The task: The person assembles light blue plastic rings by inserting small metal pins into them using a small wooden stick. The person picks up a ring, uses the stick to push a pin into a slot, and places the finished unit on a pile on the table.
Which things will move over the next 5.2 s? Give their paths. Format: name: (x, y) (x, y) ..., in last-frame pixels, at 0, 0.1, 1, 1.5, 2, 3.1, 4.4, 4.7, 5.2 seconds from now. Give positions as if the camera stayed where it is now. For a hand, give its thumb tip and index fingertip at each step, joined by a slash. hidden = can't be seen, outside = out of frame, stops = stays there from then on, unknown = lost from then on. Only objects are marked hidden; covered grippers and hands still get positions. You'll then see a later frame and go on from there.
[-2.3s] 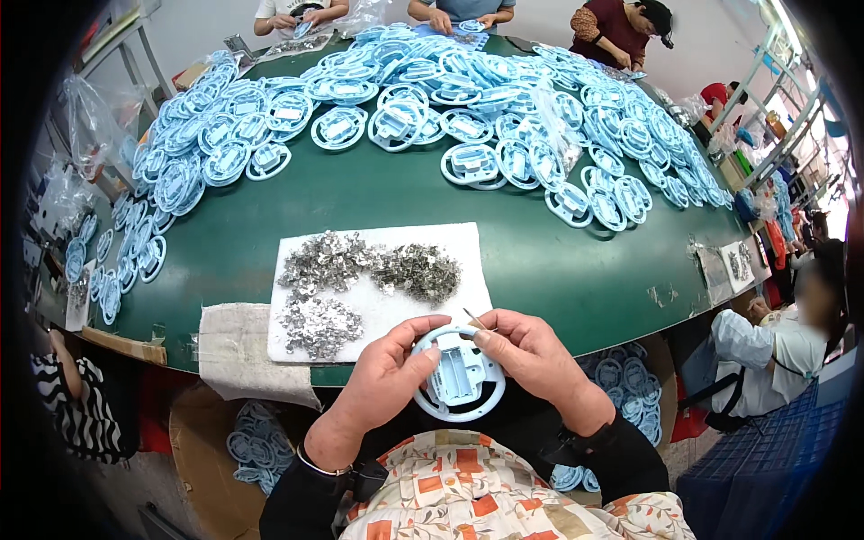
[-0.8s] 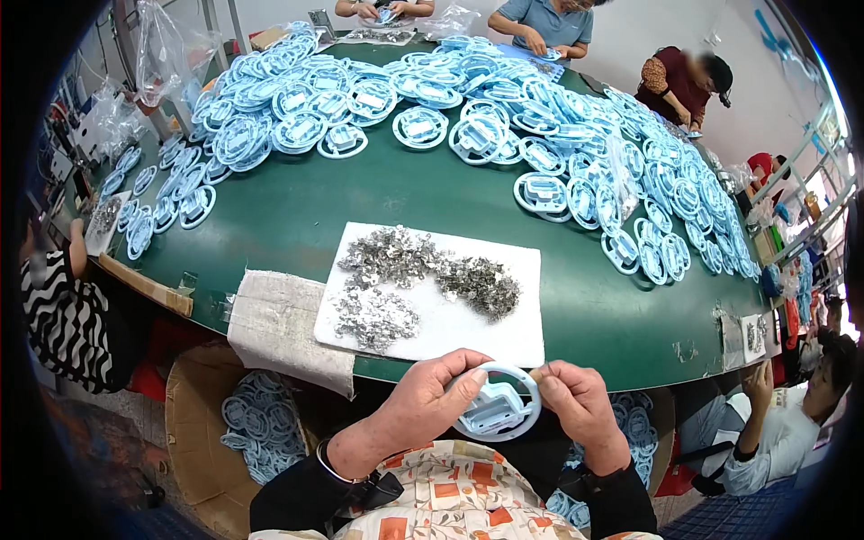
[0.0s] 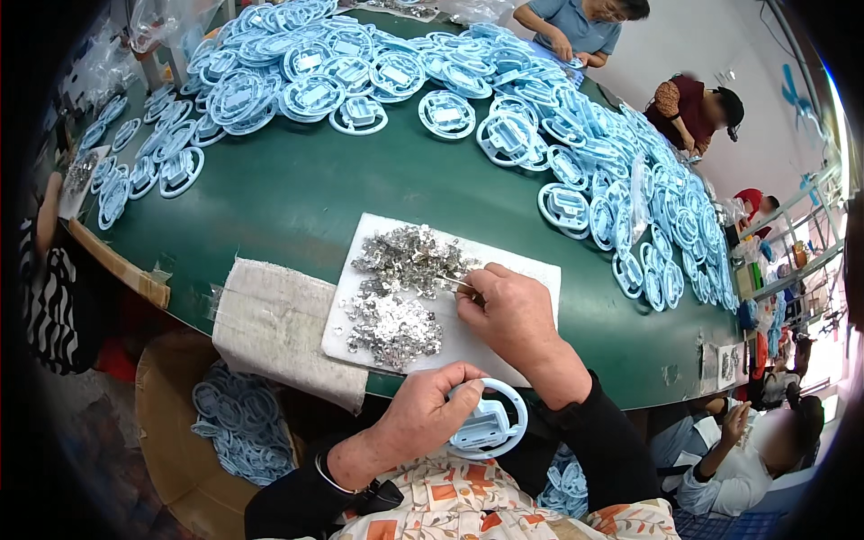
light blue plastic ring: (483, 418) (484, 418) (484, 419) (483, 420) (479, 421) (504, 433) (523, 405) (511, 391) (511, 391)
small thin stick tool: (456, 282) (464, 289) (466, 321) (487, 318) (566, 327) (553, 386) (561, 364) (565, 367) (543, 370)
small metal pin: hidden hidden hidden hidden (556, 328) (533, 384) (556, 365) (548, 387) hidden
left hand: (478, 387)/(485, 390) (480, 386)/(486, 389) (475, 390)/(483, 393) (474, 390)/(482, 393) (467, 386)/(474, 391) (527, 374)/(523, 389) (529, 369)/(525, 371) (521, 371)/(513, 348) (523, 369)/(513, 348)
right hand: (464, 299)/(473, 295) (474, 308)/(483, 304) (475, 323)/(471, 311) (485, 316)/(485, 296) (560, 332)/(560, 320) (547, 391)/(548, 381) (568, 362)/(555, 363) (557, 390)/(553, 387) (549, 391)/(553, 389)

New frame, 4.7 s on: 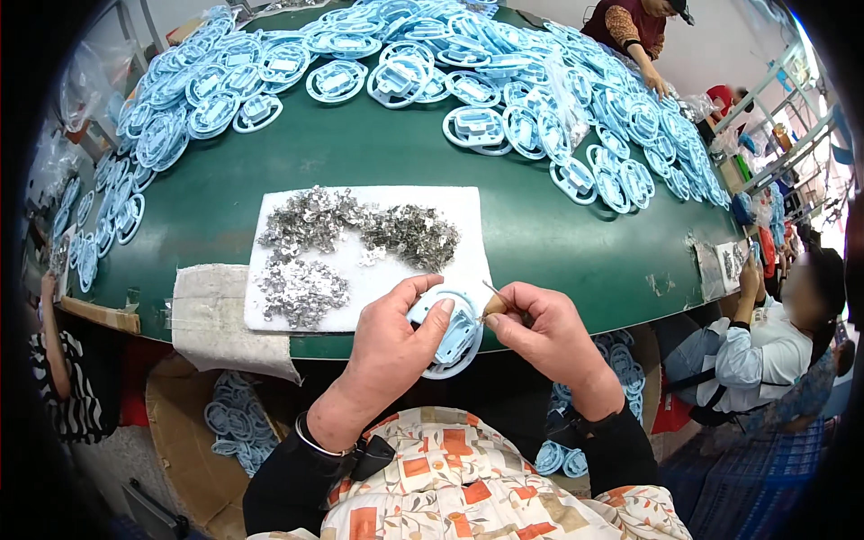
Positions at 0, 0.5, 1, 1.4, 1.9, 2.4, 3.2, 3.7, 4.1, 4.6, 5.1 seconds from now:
light blue plastic ring: (444, 332) (442, 332) (445, 332) (447, 332) (448, 333) (446, 340) (411, 331) (436, 384) (402, 394) (398, 395) (405, 387)
small thin stick tool: (497, 293) (473, 303) (474, 305) (479, 301) (481, 289) (510, 304) hidden hidden (379, 267) (371, 281) (357, 293)
left hand: (446, 307)/(437, 286) (448, 305)/(439, 286) (448, 305)/(437, 287) (447, 303)/(437, 288) (447, 304)/(438, 290) (431, 309)/(434, 285) (392, 299)/(439, 306) (421, 359)/(439, 331) (381, 376)/(401, 342) (385, 378)/(402, 349) (387, 374)/(403, 337)
right hand: (491, 321)/(489, 319) (485, 325)/(492, 321) (476, 322)/(487, 318) (479, 320)/(486, 319) (476, 313)/(490, 304) (482, 315)/(473, 315) (450, 319)/(454, 294) (471, 327)/(464, 303) (387, 271)/(383, 260) (387, 283)/(380, 273) (376, 294)/(369, 282)

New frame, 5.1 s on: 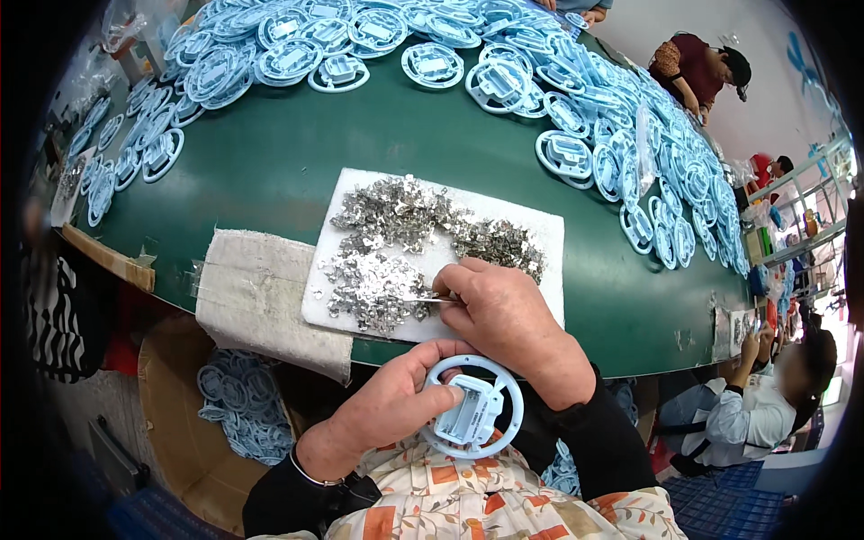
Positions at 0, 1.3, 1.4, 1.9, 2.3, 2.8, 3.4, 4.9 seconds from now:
light blue plastic ring: (471, 406) (465, 413) (466, 413) (463, 412) (472, 384) (473, 353) stops
small thin stick tool: (432, 300) (448, 302) (440, 308) (444, 308) (531, 289) hidden hidden (494, 368)
small metal pin: hidden hidden hidden hidden (483, 309) (489, 326) (488, 328) hidden
left hand: (460, 393)/(473, 354) (461, 387)/(474, 380) (460, 386)/(474, 381) (458, 382)/(473, 378) (453, 357)/(471, 347) (461, 320)/(470, 310) stops
right hand: (452, 305)/(447, 291) (454, 313)/(456, 302) (448, 317)/(451, 305) (458, 315)/(455, 304) (495, 301)/(491, 300) (500, 335)/(504, 328) (497, 338)/(501, 329) (505, 368)/(494, 328)

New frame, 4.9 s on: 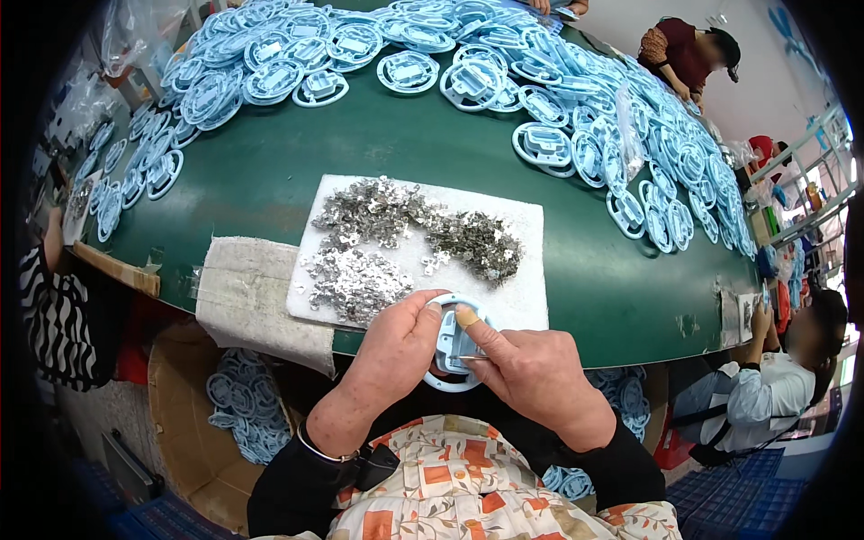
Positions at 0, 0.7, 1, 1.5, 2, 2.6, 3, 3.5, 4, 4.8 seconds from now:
light blue plastic ring: (452, 343) (459, 342) (458, 341) (458, 342) (480, 366) (483, 366) (486, 365) (182, 379) hidden hidden
small thin stick tool: (473, 358) (466, 318) (466, 318) (491, 319) (517, 320) (534, 326) (560, 306) (597, 286) (586, 283) (569, 289)
left hand: (439, 308)/(449, 301) (451, 320)/(450, 301) (455, 337)/(448, 301) (456, 334)/(451, 306) (466, 354)/(473, 296) (496, 368)/(518, 349) (501, 349)/(534, 344) (170, 363)/(194, 332) (151, 381)/(147, 380) (550, 219)/(538, 202)
right hand: (485, 358)/(470, 317) (512, 346)/(487, 317) (514, 342)/(502, 330) (504, 330)/(496, 324) (522, 336)/(513, 356) (517, 361)/(523, 355) (554, 323)/(546, 331) (591, 299)/(578, 307) (587, 299)/(575, 303) (570, 297)/(562, 297)

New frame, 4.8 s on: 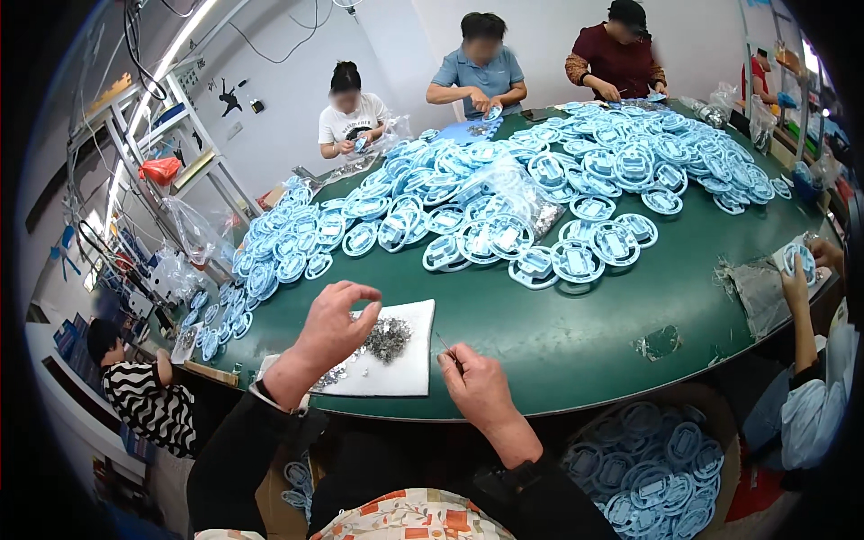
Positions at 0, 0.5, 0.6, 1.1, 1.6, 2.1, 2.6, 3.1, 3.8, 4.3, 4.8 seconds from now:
small thin stick tool: (447, 354) (447, 346) (443, 347) (454, 363) (453, 363) (451, 358) (451, 351) (450, 360) (460, 355) (446, 363) (377, 422)
light blue plastic ring: (479, 240) (479, 240) (479, 240) (479, 240) (479, 240) (479, 240) (479, 240) (479, 240) (446, 253) (396, 365) (371, 379)
light blue plastic ring: (444, 251) (450, 246) (448, 247) (404, 251) (375, 270) stops
light blue plastic ring: hidden hidden hidden hidden hidden hidden (459, 192) (414, 272) stops
clear plastic bag of metal parts: (520, 197) (520, 197) (520, 197) (520, 197) (520, 197) (542, 170) (532, 176) stops
left hand: (376, 307)/(375, 300) (459, 267)/(437, 232) (461, 269)/(446, 224) (444, 265)/(436, 240) (448, 230)/(438, 230) (529, 167)/(535, 166) (489, 200)/(484, 180) (422, 254)/(421, 234) (437, 240)/(438, 239) (376, 357)/(394, 336) (359, 376)/(381, 361)
right hand: (442, 359)/(449, 362) (443, 358)/(452, 360) (441, 360)/(449, 364) (449, 374)/(454, 376) (449, 372)/(454, 370) (445, 371)/(450, 371) (448, 362)/(451, 364) (445, 368)/(449, 369) (457, 359)/(458, 362) (417, 376)/(429, 369) (376, 419)/(372, 399)

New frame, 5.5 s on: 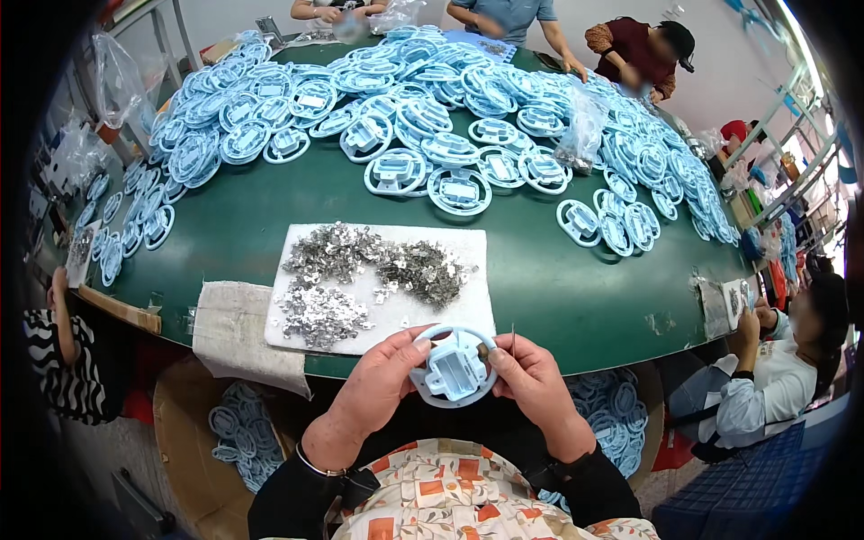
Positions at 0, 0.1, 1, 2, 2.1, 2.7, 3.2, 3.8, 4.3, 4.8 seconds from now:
small thin stick tool: (512, 337) (510, 357) (507, 278) (473, 340) (464, 344) (515, 346) (520, 370) (501, 331) (482, 326) (522, 318)
light blue plastic ring: (454, 364) (456, 385) (444, 391) (437, 370) (436, 369) (443, 340) (460, 382) (462, 356) stops
left hand: (422, 343)/(440, 332) (434, 362)/(451, 354) (440, 368)/(446, 358) (423, 345)/(433, 334) (425, 344)/(433, 333) (398, 329)/(406, 312) (466, 378)/(464, 328) (467, 352)/(449, 322) (472, 356)/(459, 326) (467, 351)/(455, 323)
right hand: (492, 351)/(479, 355) (489, 368)/(480, 365) (501, 293)/(503, 282) (479, 363)/(480, 352) (475, 365)/(476, 356) (494, 373)/(491, 368) (504, 395)/(504, 394) (501, 354)/(507, 346) (493, 346)/(502, 341) (496, 336)/(511, 336)

